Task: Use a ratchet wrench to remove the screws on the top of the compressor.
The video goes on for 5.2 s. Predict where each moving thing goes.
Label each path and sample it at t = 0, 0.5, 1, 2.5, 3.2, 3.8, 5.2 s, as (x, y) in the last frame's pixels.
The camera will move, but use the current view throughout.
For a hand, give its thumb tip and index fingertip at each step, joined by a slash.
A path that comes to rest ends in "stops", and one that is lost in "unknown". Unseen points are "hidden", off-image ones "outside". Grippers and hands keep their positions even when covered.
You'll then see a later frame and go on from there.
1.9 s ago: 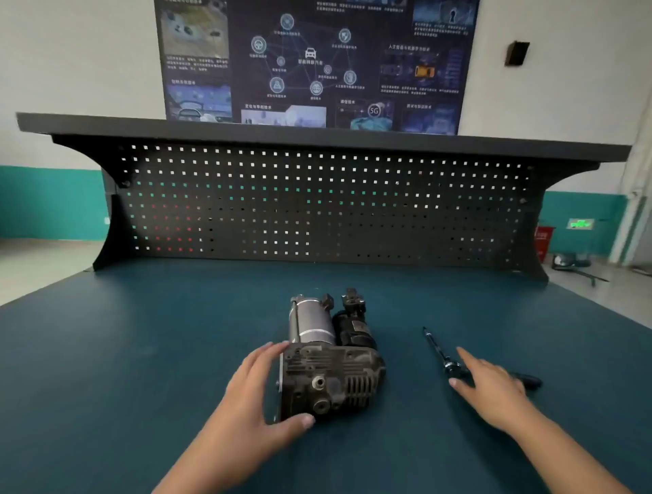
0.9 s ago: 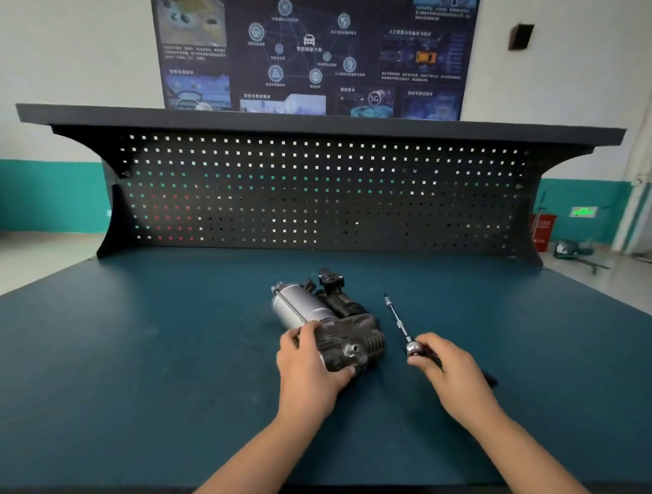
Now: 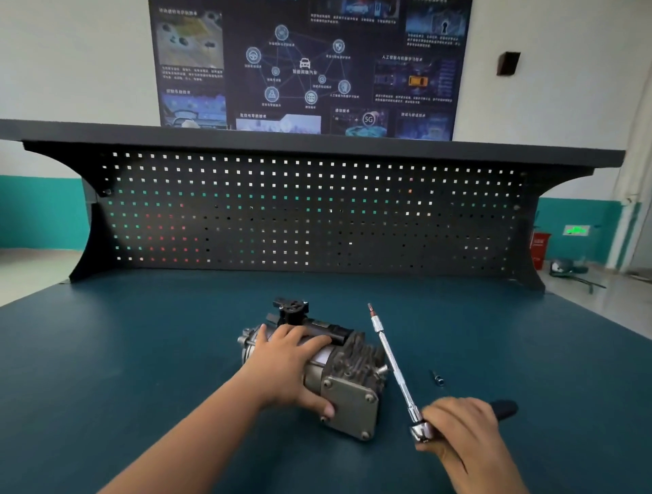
grey and black air compressor: (318, 362) (306, 373) (286, 367) (208, 370) stops
ratchet wrench with black handle and extension: (423, 430) (427, 423) (422, 423) (229, 271) (236, 268) (233, 272) (234, 284)
left hand: (335, 410)/(331, 332) (348, 402)/(306, 341) (352, 372)/(297, 332) (226, 280)/(233, 304) (226, 274)/(234, 297) (232, 275)/(238, 301) (234, 276)/(237, 317)
right hand: (413, 425)/(419, 414) (423, 420)/(421, 406) (409, 426)/(417, 418) (228, 269)/(247, 266) (268, 287)/(284, 300) (231, 310)/(232, 311) (224, 329)/(222, 301)

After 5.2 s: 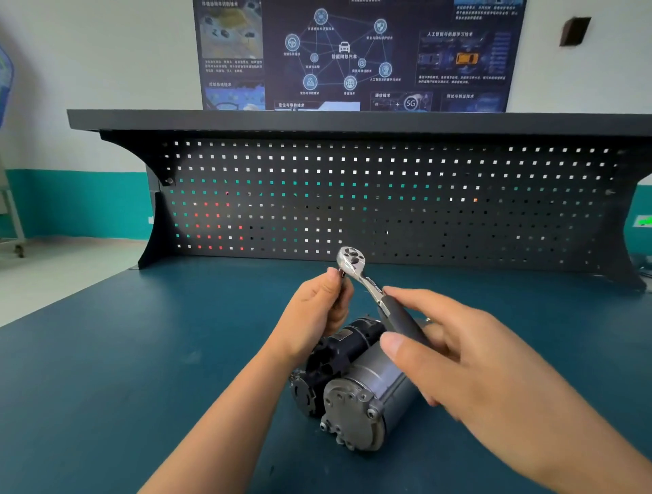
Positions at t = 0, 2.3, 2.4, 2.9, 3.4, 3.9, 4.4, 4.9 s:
grey and black air compressor: (357, 385) (357, 385) (357, 385) (337, 359) (357, 361) (345, 338) (392, 368) (395, 371)
ratchet wrench with black handle and extension: (359, 272) (349, 253) (356, 253) (354, 254) (347, 245) (364, 265) (418, 254) (412, 263)
left hand: (335, 264)/(340, 309) (338, 268)/(356, 295) (337, 267)/(353, 304) (319, 365)/(328, 334) (343, 366)/(344, 344) (356, 362)/(353, 361) (370, 363)/(367, 343) (369, 361)/(366, 343)
right hand: (383, 327)/(359, 292) (392, 235)/(364, 264) (414, 235)/(383, 273) (436, 239)/(426, 273) (428, 208)/(431, 237) (374, 274)/(352, 313) (507, 244)/(507, 271) (494, 236)/(491, 285)

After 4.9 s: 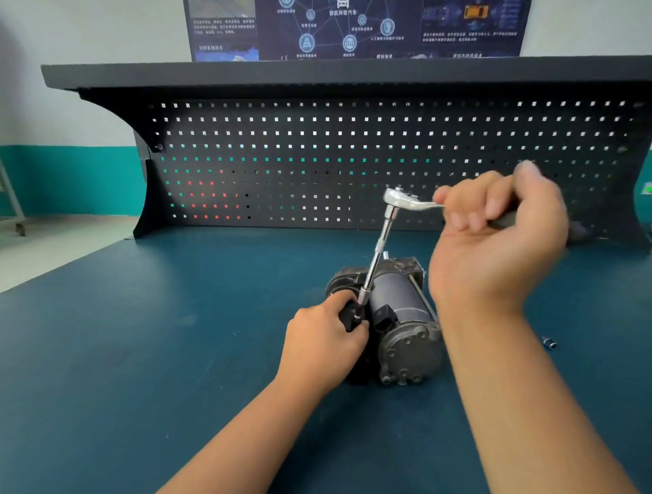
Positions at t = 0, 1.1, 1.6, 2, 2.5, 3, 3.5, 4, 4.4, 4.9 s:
ratchet wrench with black handle and extension: (407, 202) (401, 223) (401, 196) (403, 203) (402, 197) (412, 218) (400, 192) (397, 193) (390, 197) (406, 198)
left hand: (364, 317)/(362, 300) (381, 254)/(401, 263) (376, 256)/(379, 278) (373, 278)/(375, 292) (374, 254)/(401, 271) (370, 261)/(376, 290) (378, 254)/(382, 280) (376, 252)/(383, 279) (375, 254)/(384, 281) (371, 258)/(378, 286)
right hand: (499, 167)/(493, 219) (367, 170)/(368, 216) (503, 167)/(487, 192) (373, 158)/(378, 200) (504, 165)/(478, 189) (389, 156)/(360, 188) (431, 147)/(390, 183) (431, 156)/(401, 190) (419, 165)/(399, 191) (389, 160)/(390, 202)

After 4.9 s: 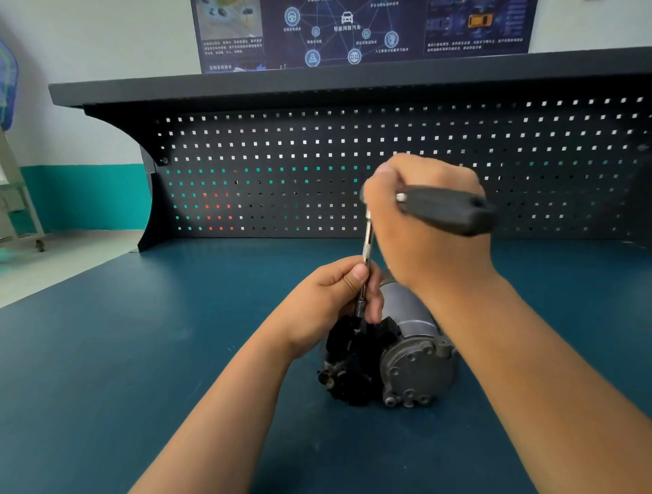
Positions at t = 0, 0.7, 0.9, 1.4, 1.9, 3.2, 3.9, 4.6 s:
ratchet wrench with black handle and extension: (403, 199) (393, 201) (416, 201) (392, 197) (394, 198) (403, 204) (410, 202) (377, 242)
left hand: (370, 266)/(377, 297) (373, 272)/(377, 296) (373, 269)/(377, 297) (373, 264)/(389, 293) (372, 267)/(373, 294) (376, 268)/(382, 299) (375, 258)/(387, 295) (360, 301)/(373, 326)
right hand: (380, 156)/(385, 203) (418, 183)/(374, 189) (392, 175)/(379, 192) (405, 175)/(385, 198) (412, 185)/(363, 187) (407, 205)/(376, 198) (403, 182)/(380, 196) (363, 164)/(353, 212)

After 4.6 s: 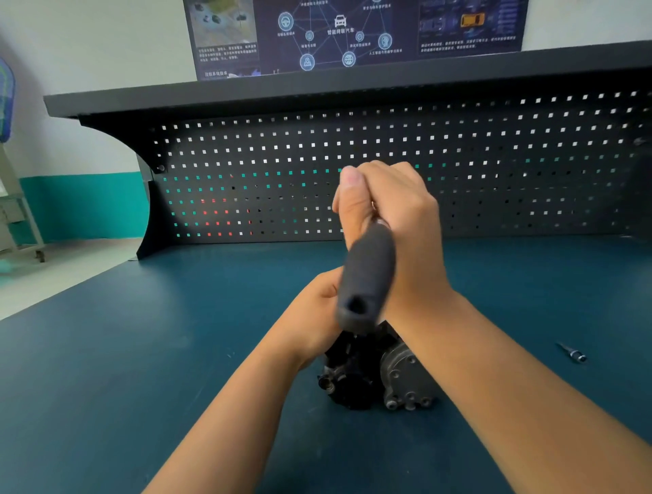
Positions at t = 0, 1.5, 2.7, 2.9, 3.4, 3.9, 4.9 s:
ratchet wrench with black handle and extension: (373, 244) (389, 238) (390, 227) (447, 213) (410, 202) (421, 220) (402, 212)
left hand: (359, 304)/(372, 330) (373, 297)/(371, 318) (376, 287)/(377, 322) (384, 274)/(398, 312) (375, 268)/(387, 297) (374, 276)/(400, 304) (378, 267)/(396, 301)
right hand: (355, 167)/(347, 215) (378, 158)/(359, 209) (387, 160)/(368, 208) (414, 160)/(380, 214) (423, 158)/(405, 184) (382, 159)/(353, 215) (405, 171)/(373, 209)

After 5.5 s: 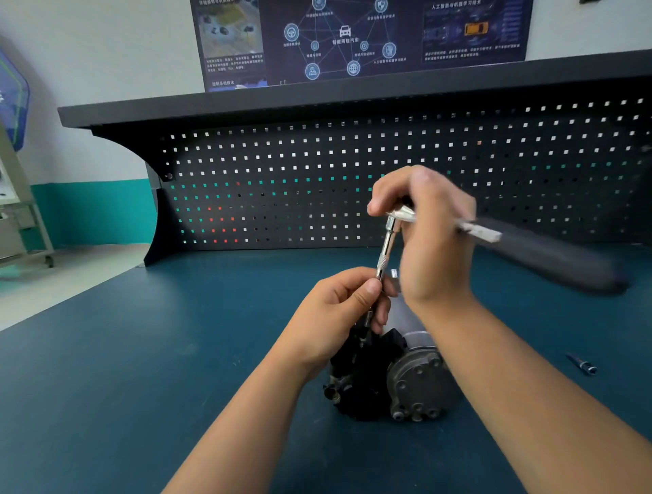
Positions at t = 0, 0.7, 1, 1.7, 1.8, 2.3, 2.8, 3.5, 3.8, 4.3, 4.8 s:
ratchet wrench with black handle and extension: (405, 215) (418, 212) (432, 230) (413, 210) (408, 208) (410, 209) (406, 212) (415, 212) (415, 242) (421, 207) (423, 221)
left hand: (379, 279)/(398, 300) (378, 278)/(405, 295) (378, 287)/(395, 323) (377, 278)/(405, 301) (379, 275)/(398, 306) (373, 273)/(400, 301) (381, 278)/(394, 317) (380, 282)/(399, 301) (373, 296)/(386, 358) (377, 282)/(407, 278) (382, 285)/(400, 314)
right hand: (406, 180)/(375, 212) (435, 166)/(434, 191) (402, 173)/(373, 212) (423, 164)/(419, 197) (415, 167)/(394, 200) (419, 160)/(383, 200) (425, 165)/(384, 204) (427, 156)/(416, 187) (394, 173)/(369, 220) (435, 156)/(414, 171) (398, 165)/(378, 212)

